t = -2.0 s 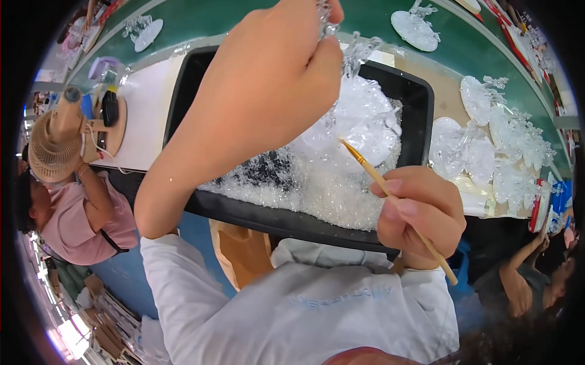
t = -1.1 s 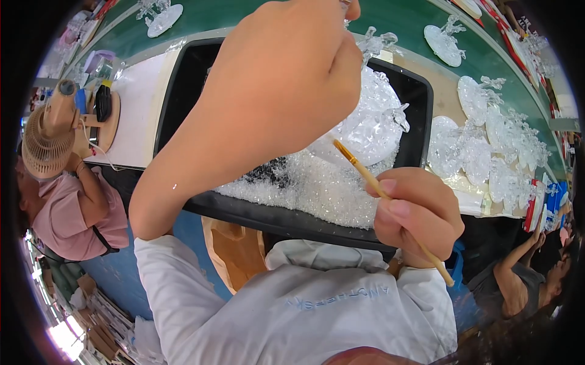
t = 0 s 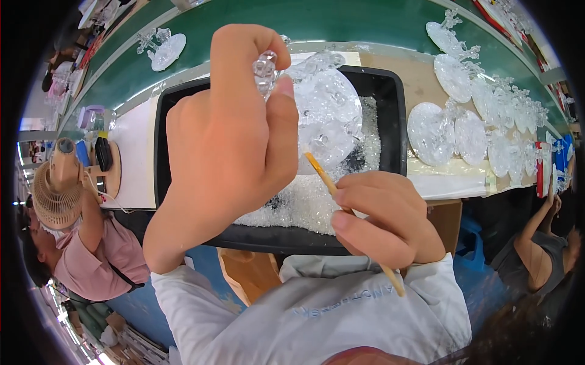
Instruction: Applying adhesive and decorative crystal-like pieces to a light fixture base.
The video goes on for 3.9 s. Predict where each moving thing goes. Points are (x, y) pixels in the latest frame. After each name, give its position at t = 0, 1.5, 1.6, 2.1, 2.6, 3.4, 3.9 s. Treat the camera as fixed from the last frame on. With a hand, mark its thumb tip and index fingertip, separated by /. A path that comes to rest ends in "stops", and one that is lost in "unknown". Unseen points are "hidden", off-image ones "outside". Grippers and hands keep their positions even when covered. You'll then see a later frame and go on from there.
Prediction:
wooden-handled paintbrush: (355, 223) (383, 218) (370, 207) (387, 194) (383, 193) (493, 211) (514, 229)
crystal ornament on round white base: (317, 114) (307, 108) (308, 108) (306, 111) (307, 116) (416, 24) (408, 71)
crystal ornament on round white base: (166, 50) (166, 50) (166, 50) (166, 50) (166, 50) (166, 50) (319, 10)
left hand: (283, 81)/(273, 59) (281, 120)/(292, 112) (281, 121)/(294, 113) (279, 121)/(286, 107) (278, 130)/(295, 116) outside outside
right hand: (344, 211)/(351, 216) (356, 197)/(371, 197) (350, 199)/(363, 197) (356, 183)/(373, 171) (359, 177)/(372, 174) (490, 214)/(505, 203) (513, 213)/(510, 201)

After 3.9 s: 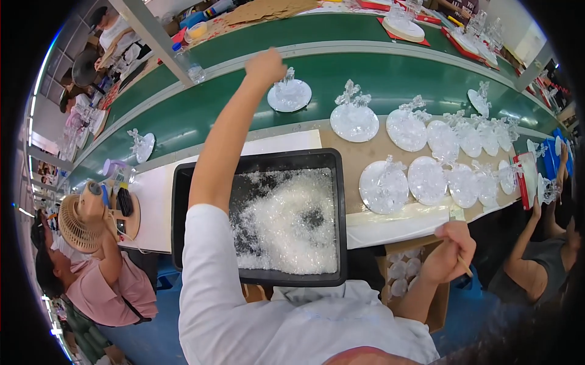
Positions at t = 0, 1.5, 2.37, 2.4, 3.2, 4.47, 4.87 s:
wooden-handled paintbrush: (457, 254) (302, 194) (312, 237) (308, 238) (308, 188) (314, 225) (308, 233)
crystal ornament on round white base: (289, 93) (287, 213) (287, 224) (286, 223) (300, 222) (260, 211) (256, 211)
left hand: (288, 62)/(280, 55) (275, 234)/(264, 202) (275, 235)/(267, 199) (277, 238)/(270, 203) (261, 229)/(262, 217) (164, 249)/(189, 176) (187, 276)/(210, 204)
right hand: (453, 240)/(449, 230) (299, 199)/(285, 170) (306, 234)/(269, 205) (306, 234)/(266, 207) (299, 200)/(307, 189) (303, 217)/(307, 209) (300, 216)/(301, 204)

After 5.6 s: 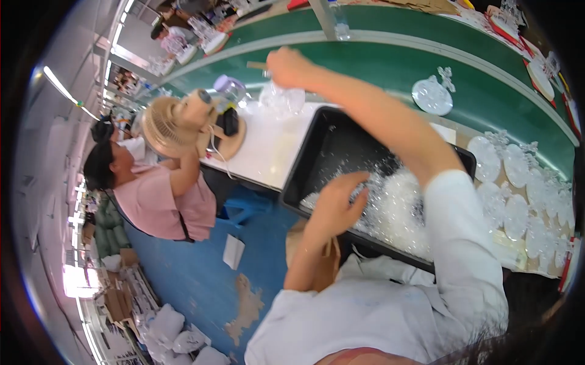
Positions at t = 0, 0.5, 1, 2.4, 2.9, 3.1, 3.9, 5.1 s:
wooden-handled paintbrush: (263, 67) (302, 48) hidden (445, 188) (435, 210) (423, 224) (446, 210) (465, 217)
crystal ornament on round white base: (282, 97) (267, 108) stops
crystal ornament on round white base: (432, 95) (432, 95) (465, 105) (436, 200) (426, 211) (414, 210) (414, 189) (421, 184)
left hand: (364, 192)/(366, 177) (346, 214)/(356, 190) (426, 196)/(437, 166) (387, 225)/(401, 186) (395, 220)/(399, 180) (391, 236)/(402, 202) (344, 176)/(351, 140) (338, 197)/(344, 167)
right hand: (278, 75)/(277, 69) (315, 60)/(310, 54) (470, 73)/(472, 69) (458, 200)/(445, 182) (439, 225)/(442, 200) (425, 226)/(420, 205) (437, 191)/(430, 179) (454, 186)/(447, 166)

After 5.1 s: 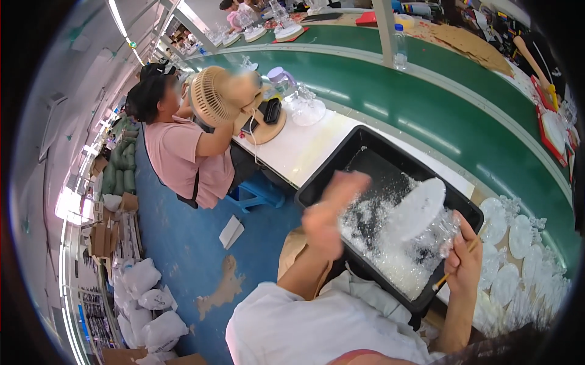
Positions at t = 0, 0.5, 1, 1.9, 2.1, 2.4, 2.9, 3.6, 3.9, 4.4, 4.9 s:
wooden-handled paintbrush: (456, 263) (460, 221) (463, 192) (426, 249) (425, 250) (422, 252) (419, 251) (439, 253) (441, 250) (439, 255) (441, 255)
crystal ornament on round white base: (424, 216) (435, 209) (412, 219) (408, 199) (413, 199) (414, 199) (416, 198) (420, 189) (429, 192) stops
left hand: (347, 204)/(361, 181) (404, 225)/(423, 193) (423, 200)/(434, 184) (409, 161)/(415, 146) (408, 156)/(416, 142) (409, 162)/(416, 145) (419, 162)/(419, 148) (406, 162)/(411, 149) (409, 187)/(422, 176) (406, 207)/(418, 200) (411, 199)/(414, 192)
right hand: (455, 231)/(454, 211) (450, 212)/(465, 174) (448, 202)/(451, 166) (419, 248)/(427, 243) (421, 245)/(426, 243) (410, 248)/(422, 241) (407, 249)/(414, 239) (430, 252)/(438, 248) (432, 249)/(443, 245) (425, 249)/(432, 242) (426, 250)/(433, 241)

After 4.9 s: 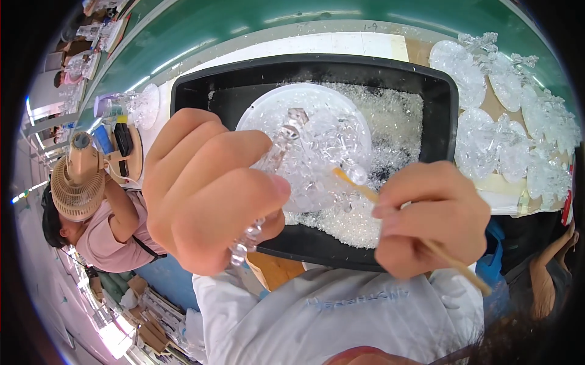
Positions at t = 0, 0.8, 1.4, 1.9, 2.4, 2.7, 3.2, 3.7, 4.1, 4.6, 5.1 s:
wooden-handled paintbrush: (411, 230) (356, 244) (391, 225) (397, 230) (410, 235) (412, 235) (390, 235) (396, 248) (409, 239) (415, 242) (408, 239)
crystal ornament on round white base: (304, 148) (317, 161) (313, 173) (308, 175) (305, 174) (305, 175) (307, 177) (306, 178) (304, 177) (298, 176) (300, 172)
left hand: (275, 182)/(265, 175) (264, 177)/(262, 149) (261, 185)/(245, 147) (258, 167)/(239, 136) (259, 181)/(253, 162) (263, 195)/(258, 176) (260, 194)/(255, 169) (251, 192)/(247, 165) (255, 193)/(243, 163) (241, 200)/(235, 189) (244, 194)/(241, 179)
right hand: (378, 226)/(381, 221) (337, 233)/(346, 235) (363, 196)/(375, 207) (371, 200)/(382, 210) (378, 214)/(390, 225) (374, 214)/(383, 221) (369, 223)/(372, 228) (377, 234)/(378, 241) (380, 229)/(383, 236) (389, 238)/(389, 242) (385, 224)/(392, 229)

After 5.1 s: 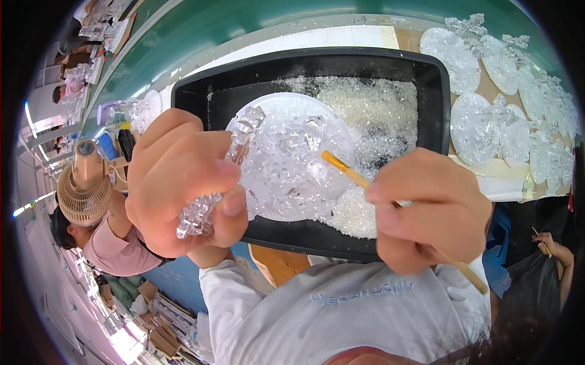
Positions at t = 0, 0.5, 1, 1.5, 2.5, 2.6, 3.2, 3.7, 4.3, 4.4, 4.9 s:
wooden-handled paintbrush: (404, 222) (413, 234) (424, 234) (471, 229) (462, 218) (460, 207) (451, 209) (444, 208) (459, 205) (451, 205) (393, 195)
crystal ornament on round white base: (289, 158) (290, 160) (289, 160) (298, 152) (317, 160) (313, 160) (319, 174) (320, 180) (324, 171) (310, 163) (299, 173)
left hand: (237, 183)/(231, 166) (244, 201)/(218, 163) (234, 199)/(213, 192) (201, 215)/(208, 177) (260, 262)/(271, 295) (255, 261)/(269, 301) (278, 243)/(313, 301) (291, 229)/(334, 283) (288, 218)/(318, 251) (271, 179)/(282, 175) (234, 135)/(213, 98)
right hand: (381, 209)/(385, 211) (373, 234)/(390, 218) (392, 224)/(405, 225) (473, 260)/(484, 258) (470, 245)/(483, 242) (454, 231)/(472, 231) (424, 247)/(451, 226) (417, 228)/(437, 222) (433, 225)/(464, 219) (442, 232)/(472, 226) (375, 192)/(388, 199)

